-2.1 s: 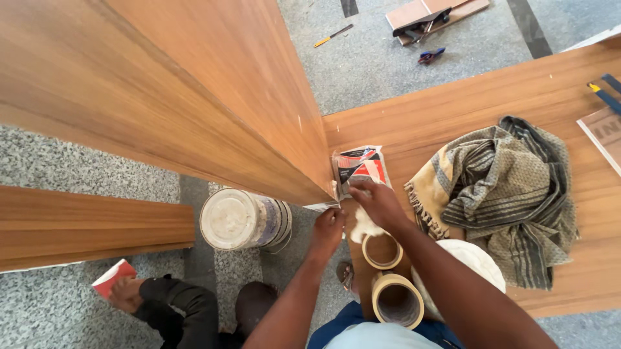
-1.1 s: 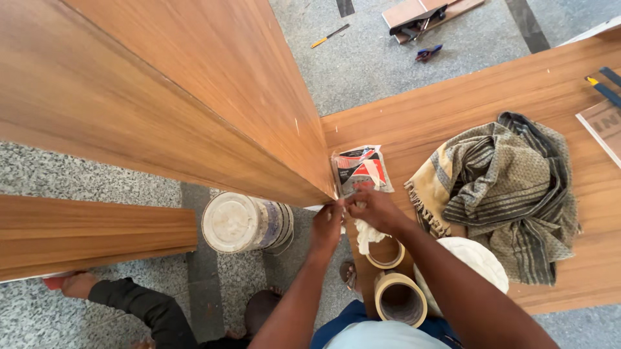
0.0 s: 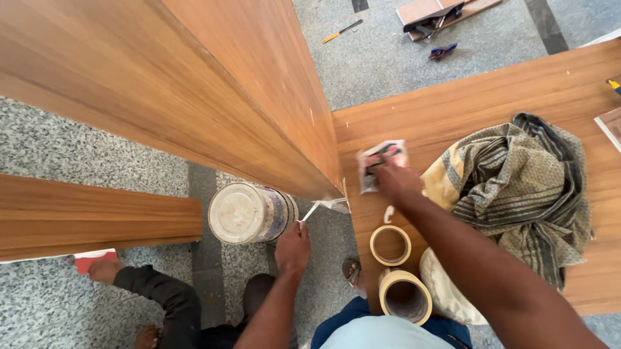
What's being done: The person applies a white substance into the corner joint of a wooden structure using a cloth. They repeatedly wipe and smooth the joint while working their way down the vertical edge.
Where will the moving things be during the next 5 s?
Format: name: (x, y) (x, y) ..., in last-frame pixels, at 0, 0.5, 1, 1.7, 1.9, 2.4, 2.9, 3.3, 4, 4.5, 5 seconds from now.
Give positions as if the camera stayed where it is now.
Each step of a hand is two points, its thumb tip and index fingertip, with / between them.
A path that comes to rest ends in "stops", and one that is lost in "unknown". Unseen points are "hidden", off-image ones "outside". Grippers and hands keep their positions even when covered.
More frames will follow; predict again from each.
large crumpled wad of cream masking tape: (389, 211) (391, 210) (358, 207) (360, 207) (361, 209) (359, 208) (364, 209) (374, 221) (379, 223) (359, 201) (359, 204)
red and black plastic packet of nails: (382, 163) (421, 159) stops
small bunch of white tape strips: (307, 215) (268, 276) (313, 275) (319, 274) (319, 276) (321, 282) (326, 276) (338, 254) (311, 208) (317, 265) (323, 270)
left hand: (298, 228)/(297, 236) (279, 276)/(276, 264) (309, 268)/(316, 272) (320, 265)/(323, 265) (321, 265)/(323, 265) (324, 272)/(326, 272) (327, 268)/(331, 260) (338, 229)/(340, 239) (308, 216)/(313, 223) (311, 249)/(317, 247) (323, 255)/(325, 257)
right hand: (380, 184)/(376, 175) (376, 182)/(382, 180) (351, 179)/(345, 172) (352, 181)/(350, 183) (350, 181)/(348, 182) (350, 181)/(348, 183) (349, 180)/(348, 182) (356, 196)/(352, 198) (363, 197)/(366, 199) (351, 174)/(346, 172) (345, 179)/(345, 178)

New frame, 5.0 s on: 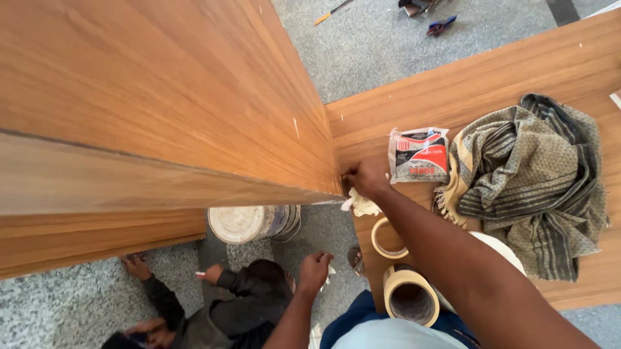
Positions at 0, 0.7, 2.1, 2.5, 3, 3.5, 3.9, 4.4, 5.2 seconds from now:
large crumpled wad of cream masking tape: (362, 204) (363, 199) (372, 201) (367, 200) (375, 212) (384, 211) (390, 235) (373, 220) (370, 211)
small bunch of white tape strips: (329, 271) (332, 282) (332, 288) (331, 286) (330, 286) (336, 270) (341, 256) (324, 216) (319, 288)
left hand: (328, 257)/(331, 258) (331, 268)/(334, 269) (332, 269)/(334, 270) (333, 270)/(334, 270) (332, 270)/(334, 270) (333, 271)/(334, 271) (336, 239)/(343, 234) (322, 227)/(324, 231) (309, 275)/(308, 265)
right hand: (346, 178)/(346, 177) (345, 175)/(350, 177) (354, 178)/(357, 178) (348, 175)/(355, 174) (358, 187)/(355, 171) (363, 188)/(361, 186) (362, 217)/(362, 215) (363, 190)/(363, 189) (355, 181)/(352, 181)

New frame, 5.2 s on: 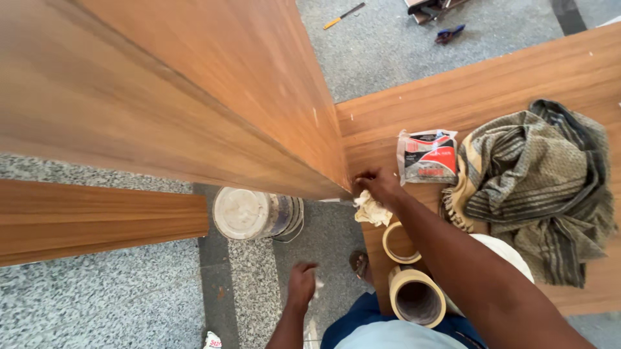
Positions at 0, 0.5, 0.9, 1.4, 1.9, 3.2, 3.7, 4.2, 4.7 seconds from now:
large crumpled wad of cream masking tape: (372, 209) (373, 212) (399, 241) (396, 242) (351, 258) (325, 277) (318, 302) (312, 290) (311, 314)
small bunch of white tape strips: (317, 286) (339, 239) (337, 225) (313, 205) (258, 167) (325, 204) (283, 213) (294, 237) (300, 283)
left hand: (308, 273)/(307, 262) (334, 223)/(335, 220) (337, 201)/(329, 200) (310, 203)/(308, 206) (266, 178)/(257, 165) (315, 189)/(322, 190) (284, 191)/(290, 195) (296, 229)/(299, 231) (290, 268)/(287, 261)
right hand: (357, 180)/(354, 179) (353, 181)/(357, 188) (369, 219)/(368, 223) (372, 211)/(373, 215) (343, 225)/(340, 226) (333, 241)/(330, 253) (317, 278)/(312, 282) (312, 262)/(312, 252) (306, 279)/(304, 288)

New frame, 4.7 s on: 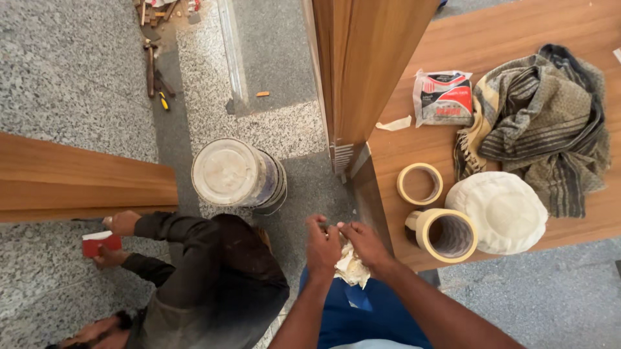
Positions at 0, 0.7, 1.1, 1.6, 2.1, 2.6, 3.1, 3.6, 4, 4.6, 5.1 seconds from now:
large crumpled wad of cream masking tape: (352, 266) (332, 209) (325, 181) (326, 176) (327, 170) (331, 170) (326, 179) (330, 180) (331, 181) (330, 182) (331, 188)
small bunch of white tape strips: (333, 236) hidden hidden hidden hidden hidden hidden hidden hidden (282, 151) (305, 163)
left hand: (321, 220)/(315, 215) (313, 161)/(313, 152) (334, 130)/(336, 124) (331, 139)/(340, 137) (332, 146)/(336, 141) (286, 140)/(286, 132) (303, 153)/(300, 143) (337, 152)/(344, 149) (341, 156)/(344, 154) (294, 149)/(288, 145) (308, 160)/(307, 157)
right hand: (343, 228)/(341, 239) (337, 182)/(335, 190) (334, 159)/(336, 161) (335, 154)/(336, 152) (335, 149)/(335, 149) (331, 152)/(351, 144) (328, 161)/(332, 160) (339, 163)/(355, 154) (337, 164)/(353, 156) (337, 167)/(352, 157) (336, 171)/(347, 163)

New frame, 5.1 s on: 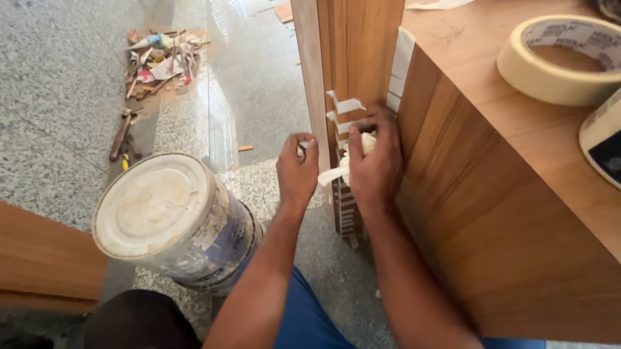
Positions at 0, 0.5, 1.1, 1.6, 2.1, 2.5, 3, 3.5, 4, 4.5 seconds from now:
large crumpled wad of cream masking tape: (347, 162) (338, 150) (247, 135) (342, 198) (330, 200) (333, 188) (352, 162) (247, 194) (346, 208) (340, 203)
small bunch of white tape strips: (303, 148) (316, 169) (315, 181) (314, 190) (321, 197) (327, 203) (333, 210) hidden hidden hidden
left hand: (307, 140)/(305, 139) (332, 167)/(334, 164) (325, 193)/(326, 184) (327, 184)/(335, 187) (334, 187)/(342, 178) (346, 199)/(348, 188) (341, 204)/(345, 211) (347, 211)/(351, 214) (342, 222)/(345, 212) (348, 229)/(346, 218)
right hand: (354, 125)/(372, 104) (350, 112)/(355, 112) (235, 100)/(244, 97) (352, 164)/(358, 171) (341, 165)/(352, 130) (355, 159)/(385, 130) (375, 128)/(377, 130) (234, 160)/(241, 159) (358, 176)/(377, 160) (355, 167)/(364, 165)

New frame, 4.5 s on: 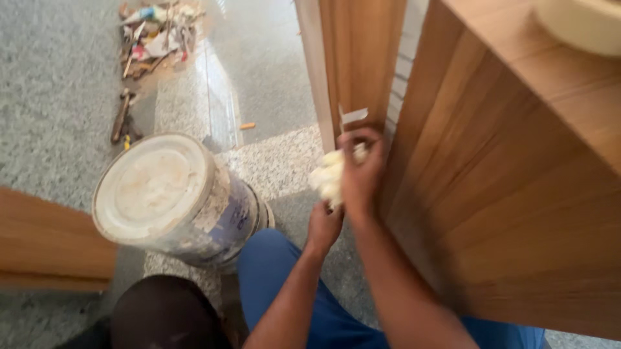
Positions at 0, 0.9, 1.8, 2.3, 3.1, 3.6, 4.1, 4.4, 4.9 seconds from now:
large crumpled wad of cream masking tape: (331, 176) (287, 209) (349, 192) (349, 190) (343, 210) (345, 201) (348, 205) (361, 216) (363, 218)
small bunch of white tape strips: hidden hidden (307, 130) (320, 152) (358, 131) (295, 143) (310, 169) (342, 145) (350, 152)
left hand: (344, 203)/(342, 191) (342, 194)/(334, 177) (321, 127)/(323, 116) (330, 143)/(339, 137) (364, 119)/(359, 123) (308, 149)/(304, 154) (303, 165)/(314, 163) (348, 147)/(337, 147) (359, 150)/(343, 152)
right hand: (345, 138)/(354, 135) (277, 181)/(278, 177) (356, 157)/(366, 139) (357, 155)/(369, 127) (347, 189)/(348, 178) (354, 165)/(364, 145) (347, 172)/(356, 141) (352, 176)/(351, 165) (356, 179)/(371, 151)

